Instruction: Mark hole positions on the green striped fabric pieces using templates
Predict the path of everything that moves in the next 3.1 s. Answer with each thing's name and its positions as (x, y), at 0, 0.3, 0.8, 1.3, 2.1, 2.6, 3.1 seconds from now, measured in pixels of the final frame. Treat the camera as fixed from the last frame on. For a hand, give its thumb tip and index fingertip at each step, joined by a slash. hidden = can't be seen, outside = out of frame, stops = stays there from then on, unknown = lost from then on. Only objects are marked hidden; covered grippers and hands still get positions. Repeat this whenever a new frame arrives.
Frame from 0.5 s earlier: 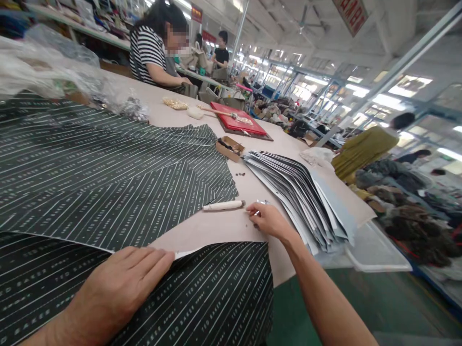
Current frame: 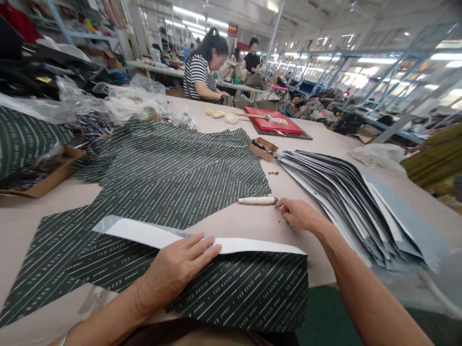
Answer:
green striped fabric piece with white backing strip: (209, 279) (214, 279) (214, 282) (221, 283) (221, 282) (223, 284) (223, 286)
white-wrapped hand tool with metal tip: (258, 201) (258, 201) (258, 201) (258, 201) (258, 201) (257, 198) (262, 242)
small silver metal washer: hidden hidden hidden (235, 238) (227, 242) (229, 245) (231, 248)
left hand: (202, 258)/(219, 248) (205, 254)/(220, 250) (206, 251)/(221, 248) (223, 267)/(235, 257) stops
right hand: (287, 214)/(276, 208) (289, 215)/(277, 209) (289, 216)/(279, 208) (238, 238)/(234, 236) (234, 242)/(224, 244) (249, 199)/(248, 198) (287, 207)/(286, 233)

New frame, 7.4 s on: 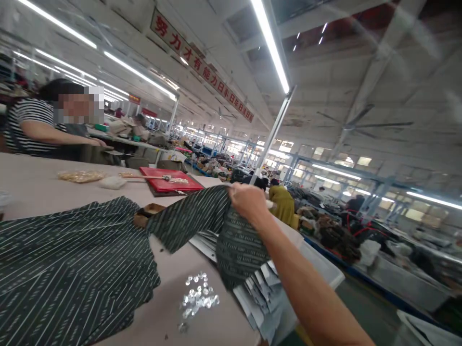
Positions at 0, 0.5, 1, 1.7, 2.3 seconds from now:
green striped fabric piece with white backing strip: (220, 219) (245, 222) (204, 225) stops
white-wrapped hand tool with metal tip: hidden (259, 215) hidden hidden (185, 266)
right hand: (228, 190)/(233, 194) (242, 208)/(247, 207) (201, 240)/(210, 241) unknown

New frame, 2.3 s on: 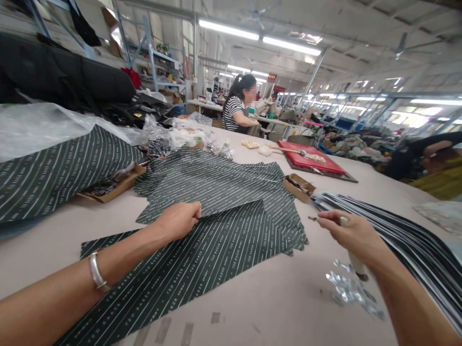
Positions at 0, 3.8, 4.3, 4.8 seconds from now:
right hand: (317, 220)/(317, 222) (340, 277)/(332, 271) (336, 277)/(324, 271) (336, 279)/(324, 269)

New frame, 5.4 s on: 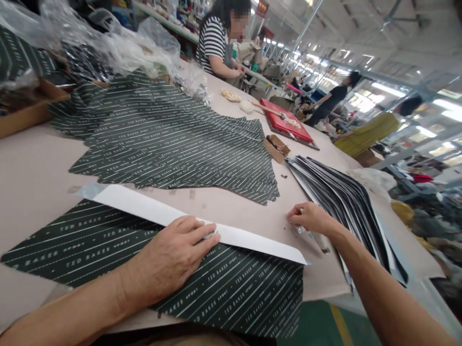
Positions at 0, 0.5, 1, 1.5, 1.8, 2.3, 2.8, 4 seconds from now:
green striped fabric piece with white backing strip: (191, 269) (199, 280) (200, 280) (202, 279) (200, 284) (195, 297) (193, 311) (207, 289)
white-wrapped hand tool with metal tip: (312, 232) (252, 244) (248, 243) (264, 229) (250, 226) (246, 225) (242, 214) (229, 211)
left hand: (206, 249)/(220, 240) (204, 250)/(217, 243) (204, 252)/(214, 243) (204, 250)/(219, 239) (205, 250)/(219, 240) (207, 248)/(219, 240) (206, 249)/(216, 240) (203, 250)/(210, 246)
right hand: (293, 221)/(290, 221) (222, 235)/(220, 232) (219, 233)/(216, 230) (253, 191)/(249, 191) (267, 201)/(257, 208) (273, 196)/(261, 208) (255, 195)/(242, 211) (219, 185)/(215, 208)

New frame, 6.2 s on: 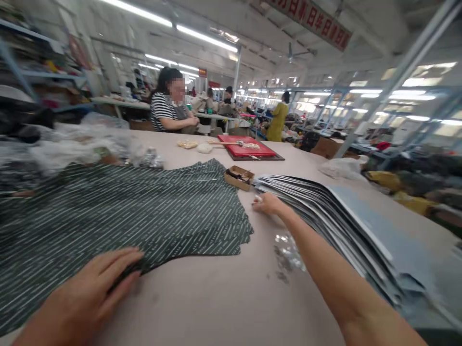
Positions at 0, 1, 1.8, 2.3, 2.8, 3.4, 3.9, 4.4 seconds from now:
green striped fabric piece with white backing strip: (137, 221) (137, 221) (159, 234) (150, 237) (138, 272) outside outside outside
white-wrapped hand tool with metal tip: hidden (262, 208) (269, 212) (277, 261) (263, 289) (238, 342) outside outside
small dark metal snap: hidden hidden hidden (259, 253) (239, 284) (201, 345) outside hidden
left hand: (133, 268)/(151, 251) (144, 201)/(145, 187) (155, 215)/(156, 205) (155, 215)/(153, 207) (141, 235)/(137, 231) outside outside outside
right hand: (253, 206)/(257, 204) (255, 214)/(258, 214) (256, 214)/(258, 215) (257, 255)/(258, 258) unknown

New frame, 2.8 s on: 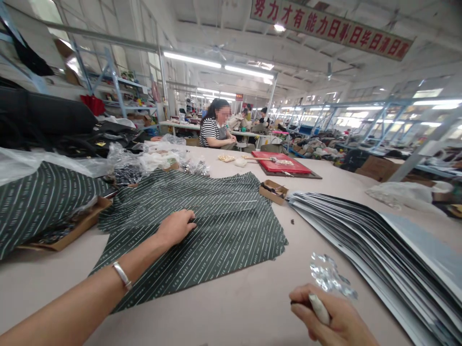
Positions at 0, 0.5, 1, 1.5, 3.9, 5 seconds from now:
green striped fabric piece with white backing strip: (195, 252) outside outside outside (221, 327) outside
white-wrapped hand tool with metal tip: (303, 288) (283, 315) (261, 326) (261, 339) (363, 314) (248, 308)
small dark metal snap: (279, 278) (252, 309) (231, 329) hidden hidden hidden
left hand: (197, 224)/(195, 221) (216, 314)/(211, 314) (222, 344)/(215, 343) outside (202, 324)/(225, 315) (209, 340)/(220, 320)

